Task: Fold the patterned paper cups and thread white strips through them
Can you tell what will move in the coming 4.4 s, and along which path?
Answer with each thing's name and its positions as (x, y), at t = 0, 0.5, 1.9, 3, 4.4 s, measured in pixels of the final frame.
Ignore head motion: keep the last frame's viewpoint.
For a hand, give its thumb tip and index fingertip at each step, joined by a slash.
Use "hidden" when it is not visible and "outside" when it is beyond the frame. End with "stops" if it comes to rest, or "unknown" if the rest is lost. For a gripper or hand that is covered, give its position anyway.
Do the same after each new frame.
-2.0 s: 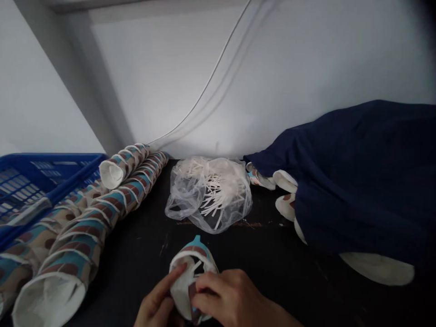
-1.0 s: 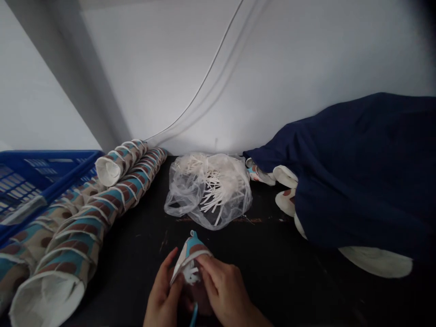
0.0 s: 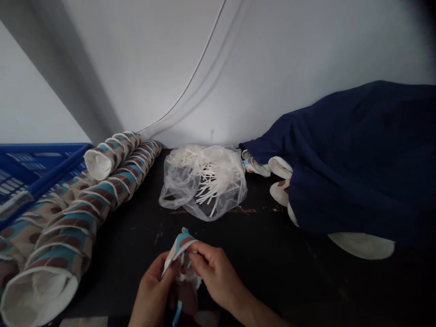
left hand: (182, 256)/(183, 257) (182, 257)/(181, 249) (191, 272)/(191, 253) (185, 253)/(184, 253) unknown
right hand: (190, 254)/(177, 253) (192, 270)/(175, 258) (200, 263)/(190, 261) (194, 259)/(185, 247) (198, 259)/(193, 262)

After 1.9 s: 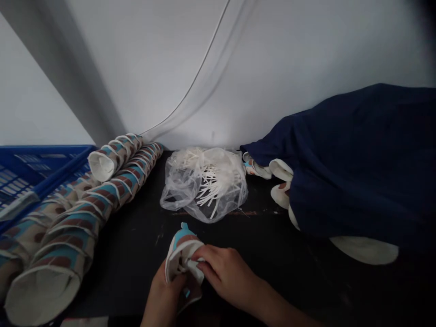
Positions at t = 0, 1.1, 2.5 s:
left hand: (191, 273)/(191, 254) (185, 254)/(184, 255) unknown
right hand: (199, 264)/(190, 262) (194, 261)/(185, 248) (198, 260)/(193, 263)

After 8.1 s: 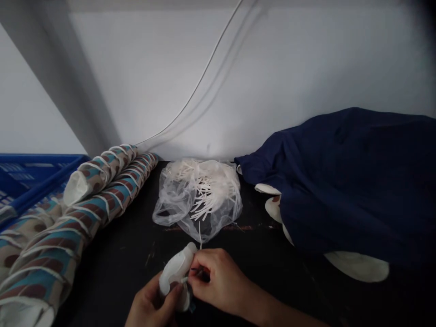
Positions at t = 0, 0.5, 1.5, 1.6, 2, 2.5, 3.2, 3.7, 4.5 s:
patterned cone cup with blue loop: (178, 274) (175, 272) (173, 276) (174, 275) (174, 274) (176, 267) (173, 265) (169, 268) (168, 270)
white strip: (200, 245) (193, 257) (196, 259) (197, 259) (201, 251) (202, 250) (201, 248) (203, 267) (205, 266)
right hand: (193, 279)/(191, 281) (205, 268)/(193, 259) (191, 278)/(183, 286) (191, 277)/(184, 286) (190, 271)/(192, 284) (186, 281)/(180, 289) (178, 289)/(164, 282) (180, 285)/(163, 277) (185, 287)/(177, 287)

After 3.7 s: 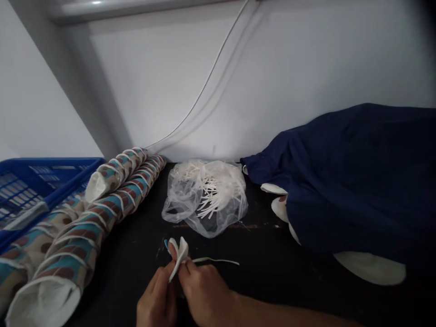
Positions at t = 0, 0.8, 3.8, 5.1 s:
white strip: (210, 260) (212, 259) (162, 243) (163, 292)
thin dark threading tool: hidden hidden (199, 276) (205, 263)
left hand: (173, 278)/(180, 261) (174, 281)/(181, 266) (179, 271)/(182, 282) unknown
right hand: (188, 274)/(173, 267) (193, 276)/(186, 276) (198, 276)/(185, 274) (189, 259)/(185, 264)

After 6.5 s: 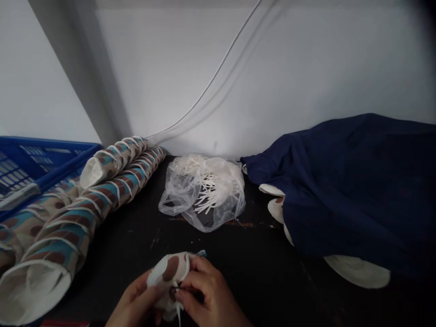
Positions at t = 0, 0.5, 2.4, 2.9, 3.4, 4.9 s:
patterned cone cup with blue loop: (170, 278) (168, 276) (167, 273) (170, 266) (172, 264) (176, 268)
white strip: (178, 307) (176, 304) (173, 306) (177, 287) (182, 317) (177, 315)
left hand: (172, 280)/(174, 277) (172, 277)/(170, 269) unknown
right hand: (180, 295)/(176, 301) (188, 292)/(183, 298) (187, 296)/(182, 304) (187, 293)/(181, 303) (187, 286)/(180, 283) (182, 310)/(170, 304)

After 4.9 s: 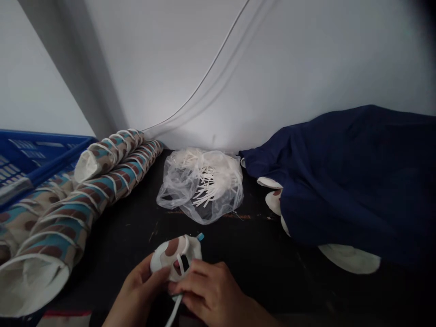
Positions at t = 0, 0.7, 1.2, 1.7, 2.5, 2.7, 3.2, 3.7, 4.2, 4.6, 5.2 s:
patterned cone cup with blue loop: (176, 259) (172, 262) (175, 261) (175, 262) (170, 260) (170, 259) (172, 246) (173, 246) (169, 262) (178, 275) (183, 271)
white strip: (177, 303) (194, 259) (191, 292) (190, 293) (184, 285) (183, 284) (177, 267) (176, 259) (175, 248) (174, 266) (177, 238)
thin dark threading tool: hidden (200, 252) (190, 268) (186, 268) hidden hidden hidden hidden (185, 244) (179, 255) hidden
left hand: (174, 262)/(177, 245) (173, 261)/(174, 250) (177, 268)/(175, 253) (179, 268)/(175, 254) (174, 264)/(169, 253) (172, 265)/(168, 257) (170, 261)/(172, 264) (171, 266)/(175, 265) (164, 288)/(175, 276) (170, 290)/(182, 279) (181, 278)/(182, 270)
right hand: (181, 299)/(170, 293) (186, 267)/(183, 267) (185, 277)/(191, 287) (187, 276)/(191, 285) (186, 272)/(185, 285) (187, 273)/(186, 286) (181, 263)/(175, 279) (182, 260)/(175, 266) (182, 247)/(166, 247) (176, 271)/(172, 270) (183, 212)/(179, 214)

